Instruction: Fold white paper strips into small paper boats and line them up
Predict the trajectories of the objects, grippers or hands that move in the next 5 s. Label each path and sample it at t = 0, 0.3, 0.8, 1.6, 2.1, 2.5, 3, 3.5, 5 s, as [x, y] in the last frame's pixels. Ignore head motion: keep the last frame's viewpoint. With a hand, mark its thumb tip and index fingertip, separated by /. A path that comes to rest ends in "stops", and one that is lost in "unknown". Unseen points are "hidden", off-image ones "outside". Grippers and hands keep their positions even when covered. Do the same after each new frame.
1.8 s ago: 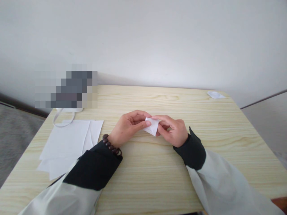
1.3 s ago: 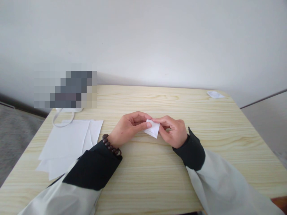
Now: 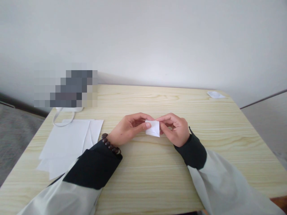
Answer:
left hand: [153, 125]/[155, 122] [154, 127]/[155, 123] [155, 132]/[155, 125] [152, 124]/[154, 120] [151, 124]/[151, 118] [152, 123]/[147, 120] stops
right hand: [158, 124]/[158, 123] [154, 127]/[157, 124] [153, 128]/[158, 127] [159, 124]/[159, 125] [160, 123]/[158, 122] [159, 123]/[159, 123] [160, 123]/[158, 121] [160, 125]/[151, 122] [155, 126]/[154, 124]

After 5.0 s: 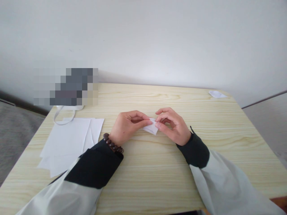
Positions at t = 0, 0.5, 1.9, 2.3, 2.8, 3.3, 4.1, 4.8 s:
small folded white paper boat: [152, 127] [150, 125] [146, 118] [150, 121] [152, 122] [153, 125] stops
left hand: [153, 123]/[149, 121] [152, 121]/[149, 121] [153, 125]/[150, 122] [151, 129]/[150, 114] [149, 126]/[152, 124] [149, 122]/[152, 123] [150, 123]/[149, 119] [147, 123]/[146, 118]
right hand: [156, 125]/[156, 123] [156, 123]/[155, 123] [154, 119]/[152, 119] [156, 120]/[157, 120] [158, 126]/[153, 124] [156, 122]/[155, 123] [151, 120]/[154, 121] [151, 121]/[156, 122]

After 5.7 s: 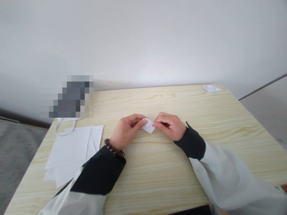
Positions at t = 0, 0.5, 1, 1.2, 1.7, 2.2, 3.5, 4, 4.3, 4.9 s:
small folded white paper boat: [148, 125] [149, 128] [148, 128] [149, 132] [150, 131] [150, 128] [150, 120] [150, 123] [149, 129] [150, 131]
left hand: [148, 121]/[148, 121] [148, 123]/[149, 122] [149, 125]/[149, 129] [150, 126]/[151, 130] [151, 126]/[153, 129] [149, 125]/[151, 127] [148, 121]/[149, 119] [149, 124]/[151, 121] [146, 128]/[146, 128] [147, 129]/[148, 130]
right hand: [153, 125]/[155, 129] [154, 126]/[155, 131] [153, 125]/[156, 132] [153, 128]/[157, 134] [153, 127]/[157, 133] [152, 127]/[156, 133] [155, 121]/[152, 121] [155, 122]/[154, 123] [154, 125]/[155, 127] [157, 126]/[151, 128]

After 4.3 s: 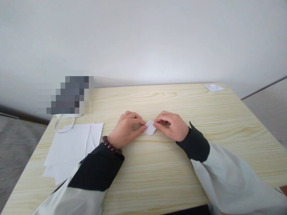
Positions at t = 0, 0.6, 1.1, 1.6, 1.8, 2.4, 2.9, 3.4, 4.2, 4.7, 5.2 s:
small folded white paper boat: [150, 127] [150, 129] [148, 129] [150, 128] [150, 128] [151, 123] [148, 123] [150, 126] [148, 123] [148, 122] [147, 120]
left hand: [146, 127]/[147, 126] [147, 128]/[148, 128] [142, 131]/[148, 129] [148, 129]/[145, 128] [150, 128]/[146, 128] [148, 123]/[147, 124] [151, 126]/[149, 122] [148, 124]/[149, 129] [154, 128]/[151, 124] [152, 122]/[153, 122] [151, 118]/[151, 118]
right hand: [155, 124]/[155, 126] [158, 125]/[152, 126] [159, 128]/[150, 128] [161, 125]/[153, 123] [154, 127]/[152, 123] [155, 122]/[152, 122] [155, 122]/[153, 125] [155, 124]/[154, 127] [156, 123]/[157, 127] [157, 123]/[155, 125] [154, 125]/[152, 123]

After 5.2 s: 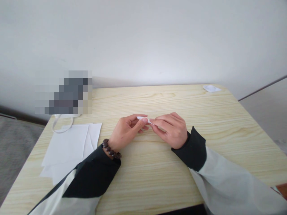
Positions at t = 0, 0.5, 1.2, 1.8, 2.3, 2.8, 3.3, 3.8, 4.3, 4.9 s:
small folded white paper boat: [145, 121] [146, 123] [149, 125] [146, 125] [147, 124] [147, 120] [148, 122] [149, 125] [148, 124] [146, 125]
left hand: [149, 119]/[149, 118] [151, 122]/[152, 121] [148, 125]/[145, 114] [144, 125]/[145, 122] [143, 124]/[145, 118] [147, 122]/[149, 115] [148, 120]/[146, 119] [150, 123]/[150, 123] [153, 128]/[150, 125] [154, 130]/[150, 127]

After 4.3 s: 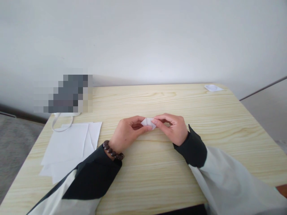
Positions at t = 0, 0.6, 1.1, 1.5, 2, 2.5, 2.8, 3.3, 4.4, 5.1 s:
left hand: [153, 127]/[150, 124] [155, 129]/[150, 127] [152, 122]/[151, 125] [149, 121]/[149, 123] [154, 130]/[152, 127] [153, 129]/[152, 129] [153, 130]/[152, 128] [151, 123]/[151, 124] stops
right hand: [153, 122]/[152, 122] [152, 123]/[151, 124] [153, 122]/[153, 124] [152, 121]/[152, 124] [152, 123]/[151, 125] [151, 123]/[152, 125] [153, 122]/[153, 124] [153, 123]/[153, 126] [160, 116]/[159, 117] [154, 125]/[156, 124]

